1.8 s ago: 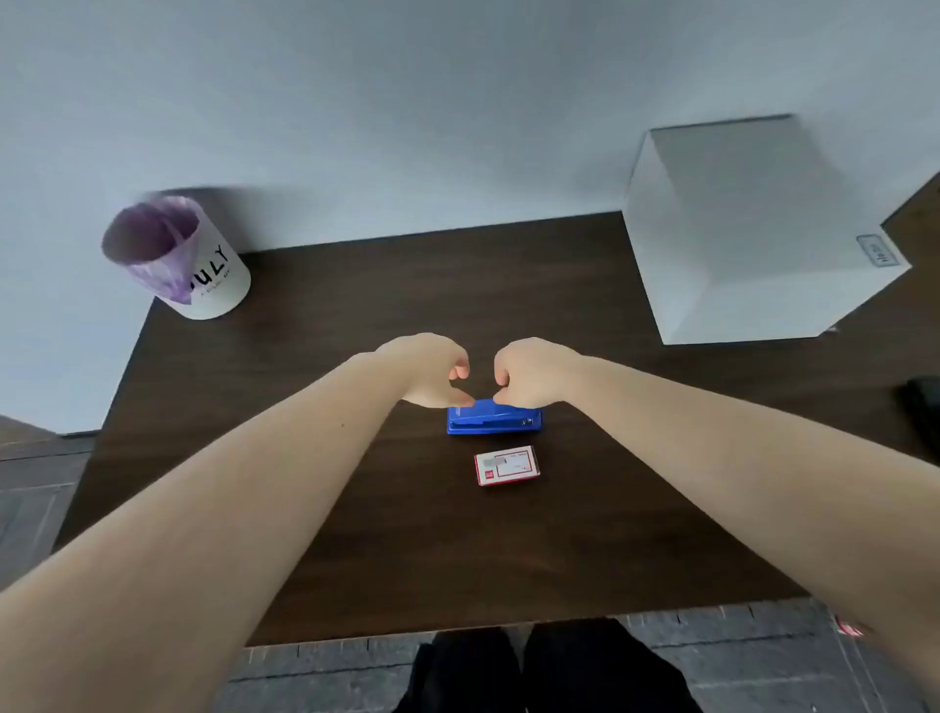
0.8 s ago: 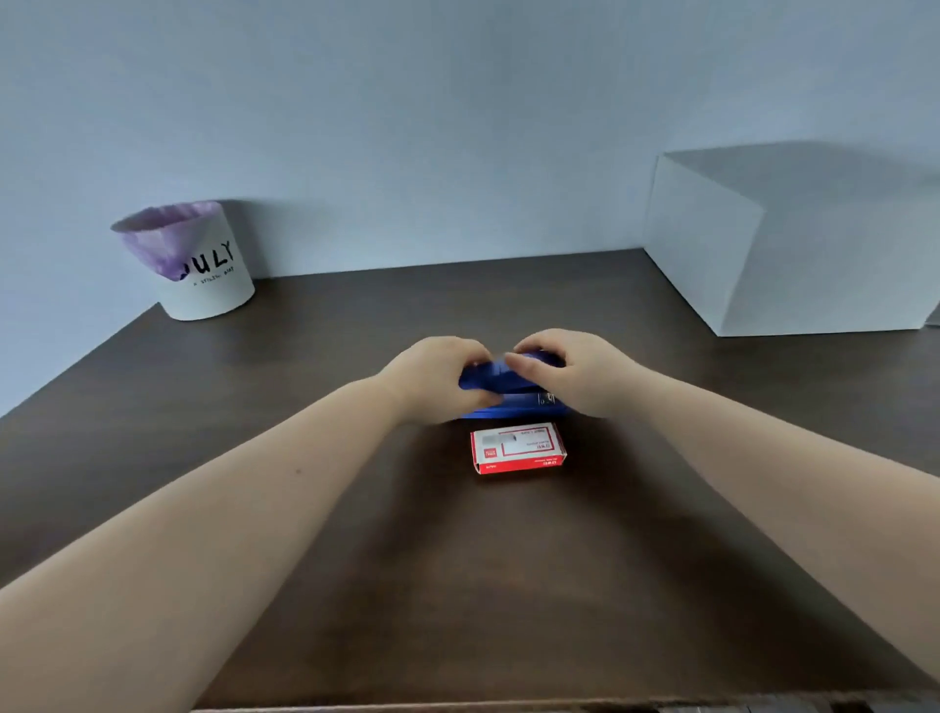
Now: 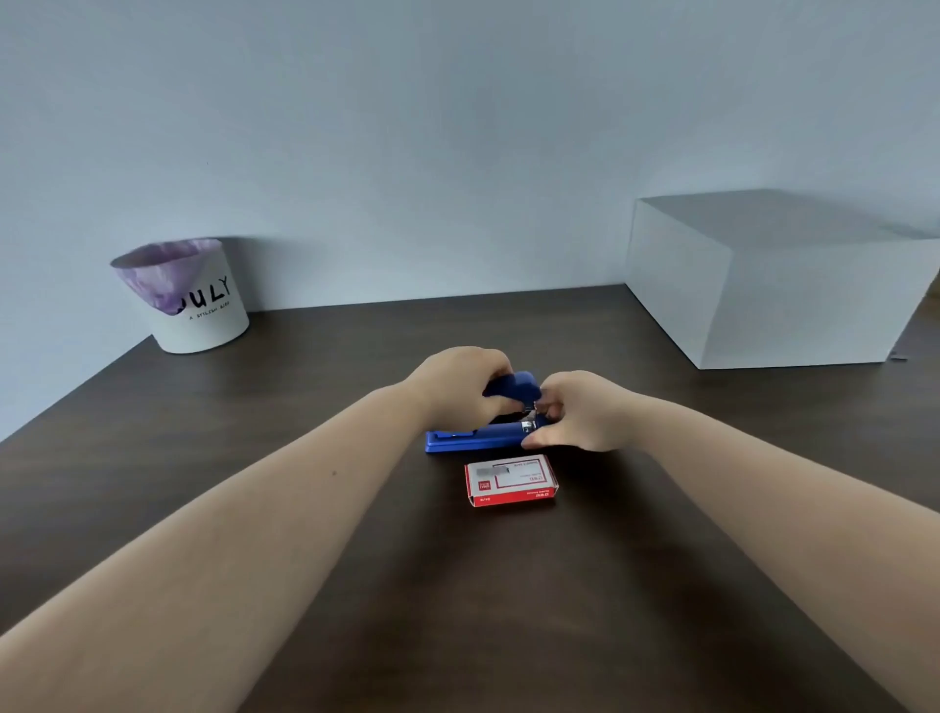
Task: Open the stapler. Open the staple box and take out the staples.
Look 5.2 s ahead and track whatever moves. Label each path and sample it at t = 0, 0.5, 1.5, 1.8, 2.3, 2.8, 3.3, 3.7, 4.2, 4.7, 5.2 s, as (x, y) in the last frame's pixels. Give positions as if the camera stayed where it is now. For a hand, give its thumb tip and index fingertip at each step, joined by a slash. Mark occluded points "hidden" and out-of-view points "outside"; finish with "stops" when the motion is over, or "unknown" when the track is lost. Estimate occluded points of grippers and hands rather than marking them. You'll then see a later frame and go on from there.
blue stapler: (496, 429) (468, 429) (462, 433) stops
red and white staple box: (511, 481) (511, 481) (511, 481) (511, 481) (509, 483) (483, 471) (454, 458) (449, 455) (485, 440) (465, 437) (462, 431)
left hand: (518, 399)/(505, 387) (412, 378)/(402, 366) (403, 439)/(387, 409) (460, 458)/(445, 443) (507, 508)/(482, 465) (470, 499)/(465, 454) (438, 483)/(435, 443) (437, 476)/(433, 440) (487, 459)/(494, 413) (460, 455)/(455, 416) (454, 448)/(450, 412)
right hand: (522, 441)/(543, 426) (526, 443)/(543, 429) (521, 441)/(525, 399) (501, 438)/(505, 412) (527, 507)/(526, 461) (509, 462)/(495, 454) (494, 454)/(492, 446) (505, 477)/(485, 465) (520, 491)/(482, 456) (509, 483)/(493, 465) (503, 465)/(484, 448)

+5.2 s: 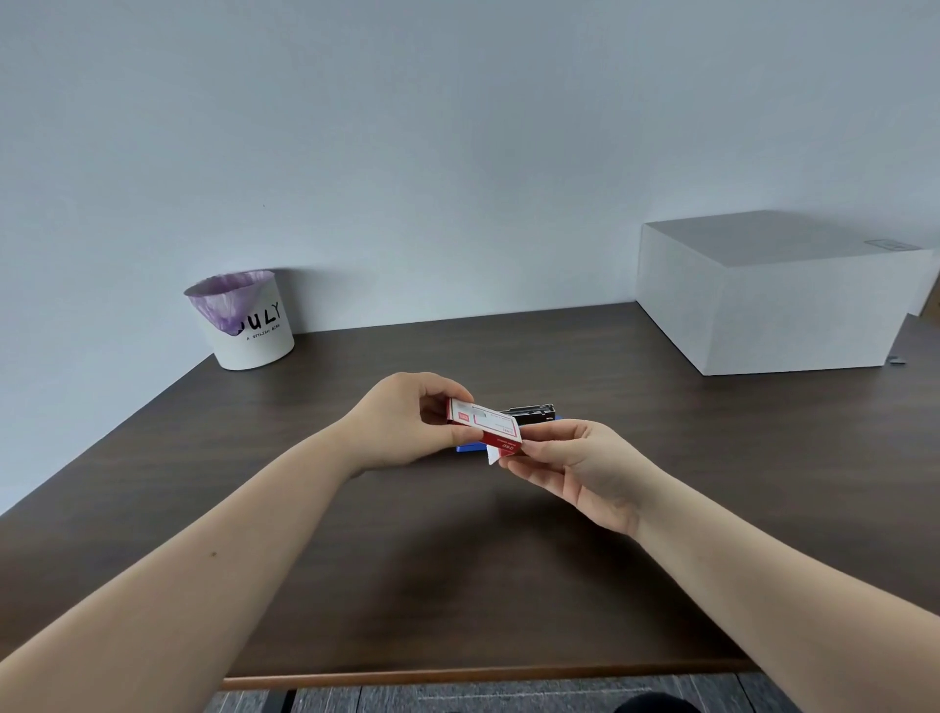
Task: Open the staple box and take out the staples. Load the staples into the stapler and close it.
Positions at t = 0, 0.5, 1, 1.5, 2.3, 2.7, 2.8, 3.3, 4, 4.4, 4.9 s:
blue stapler: (526, 416) (526, 416) (526, 416) (526, 416) (526, 416) (526, 416) (526, 416) (463, 426) (465, 426) (469, 423) (485, 420)
red and white staple box: (485, 423) (465, 446) (478, 479) stops
silver strip of staples: hidden (552, 431) (565, 409) (569, 411) (550, 389) (522, 373) (510, 382) (499, 405) (496, 414) hidden hidden
left hand: (478, 436)/(474, 408) (455, 464)/(453, 435) (465, 497)/(467, 456) (470, 494)/(472, 455) (438, 438)/(438, 439) (390, 432)/(382, 426) (396, 438)/(385, 417) (406, 450)/(401, 426) (396, 446)/(398, 430) (396, 443)/(391, 417) (437, 376)/(433, 361)
right hand: (520, 452)/(503, 438) (566, 438)/(560, 429) (570, 427)/(549, 401) (567, 420)/(546, 409) (537, 392)/(537, 388) (515, 378)/(509, 376) (502, 386)/(497, 385) (495, 403)/(485, 403) (496, 416)/(490, 415) (513, 423)/(508, 398) (515, 429)/(499, 404)

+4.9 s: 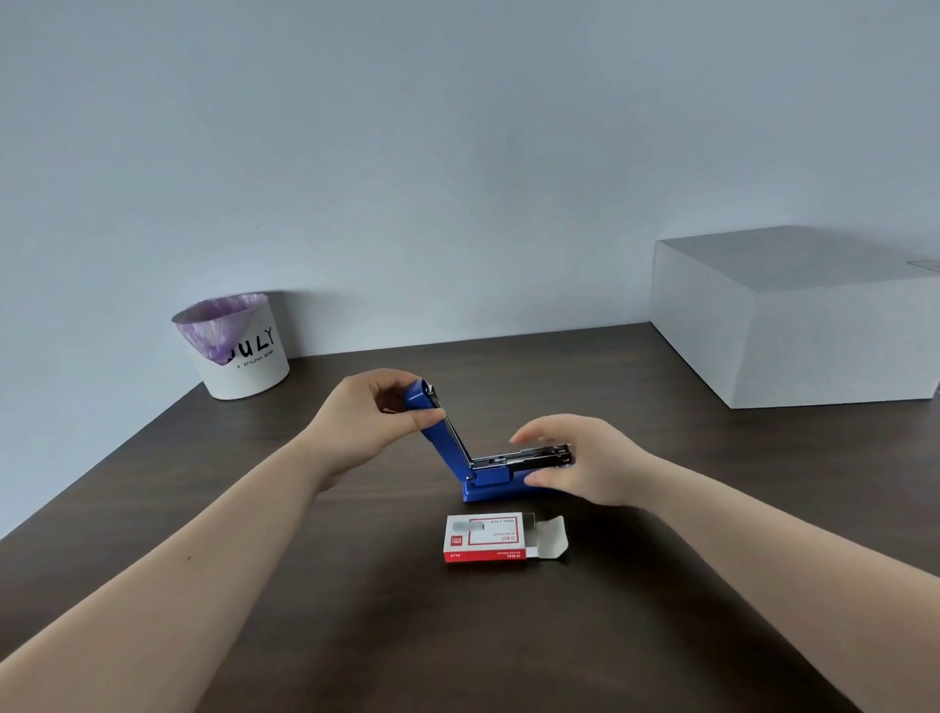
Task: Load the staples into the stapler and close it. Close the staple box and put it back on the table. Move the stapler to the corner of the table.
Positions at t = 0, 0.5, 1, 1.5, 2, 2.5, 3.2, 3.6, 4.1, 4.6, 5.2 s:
blue stapler: (492, 473) (498, 473) (522, 464) (528, 465) (514, 464) (514, 464) (514, 464) (514, 464) (514, 464) (497, 464) (524, 475)
red and white staple box: (486, 537) (486, 537) (486, 537) (486, 537) (482, 492) (479, 512) (492, 526) (486, 529) (491, 530) (499, 535) (492, 538)
left hand: (438, 419)/(433, 401) (446, 415)/(445, 396) (559, 432)/(551, 409) (536, 457)/(526, 436) (496, 518)/(479, 476) (489, 542)/(473, 504) (501, 560)/(488, 515) (497, 562)/(487, 516) (505, 560)/(490, 511) (518, 537)/(498, 493) (470, 435)/(450, 459)
right hand: (525, 476)/(507, 447) (545, 478)/(537, 453) (550, 470)/(541, 435) (553, 473)/(540, 421) (535, 422)/(526, 433) (513, 498)/(496, 503) (526, 515)/(502, 517) (526, 519)/(488, 480) (513, 503)/(508, 480) (501, 438)/(512, 440) (526, 427)/(532, 414)

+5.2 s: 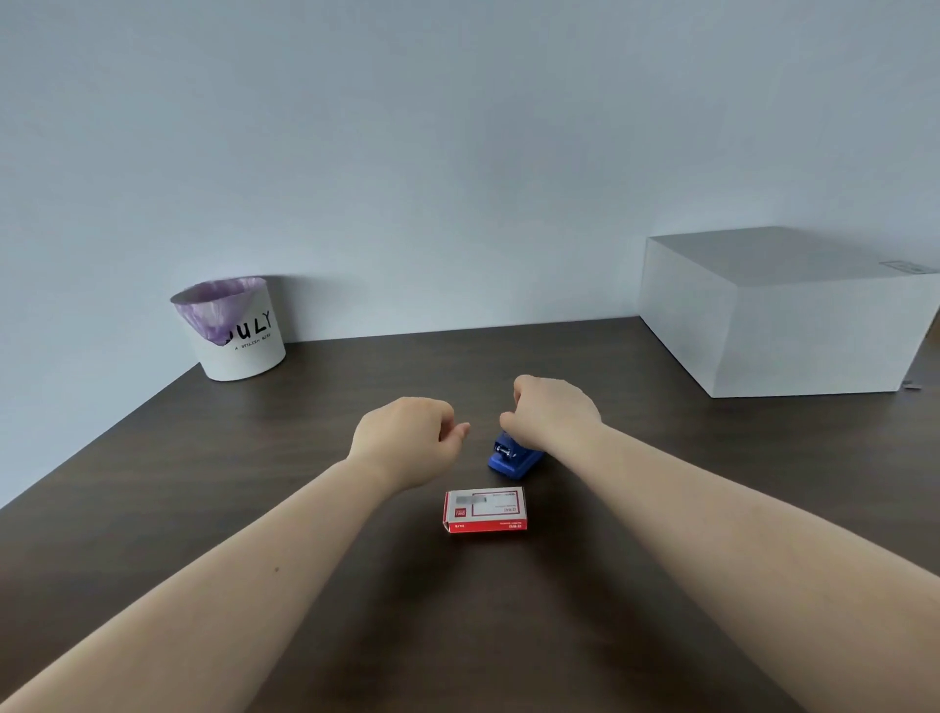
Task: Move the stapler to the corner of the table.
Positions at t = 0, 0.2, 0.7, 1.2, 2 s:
blue stapler: (515, 453) (550, 445) (574, 349) (612, 318) (623, 308)
left hand: (465, 414)/(445, 436) (466, 398)/(451, 418) (531, 373)/(515, 384) (554, 350)/(537, 360) (561, 350)/(542, 359)
right hand: (519, 409)/(524, 398) (547, 400)/(547, 383) (584, 352)/(588, 339) (617, 317)/(623, 318) (641, 314)/(640, 304)

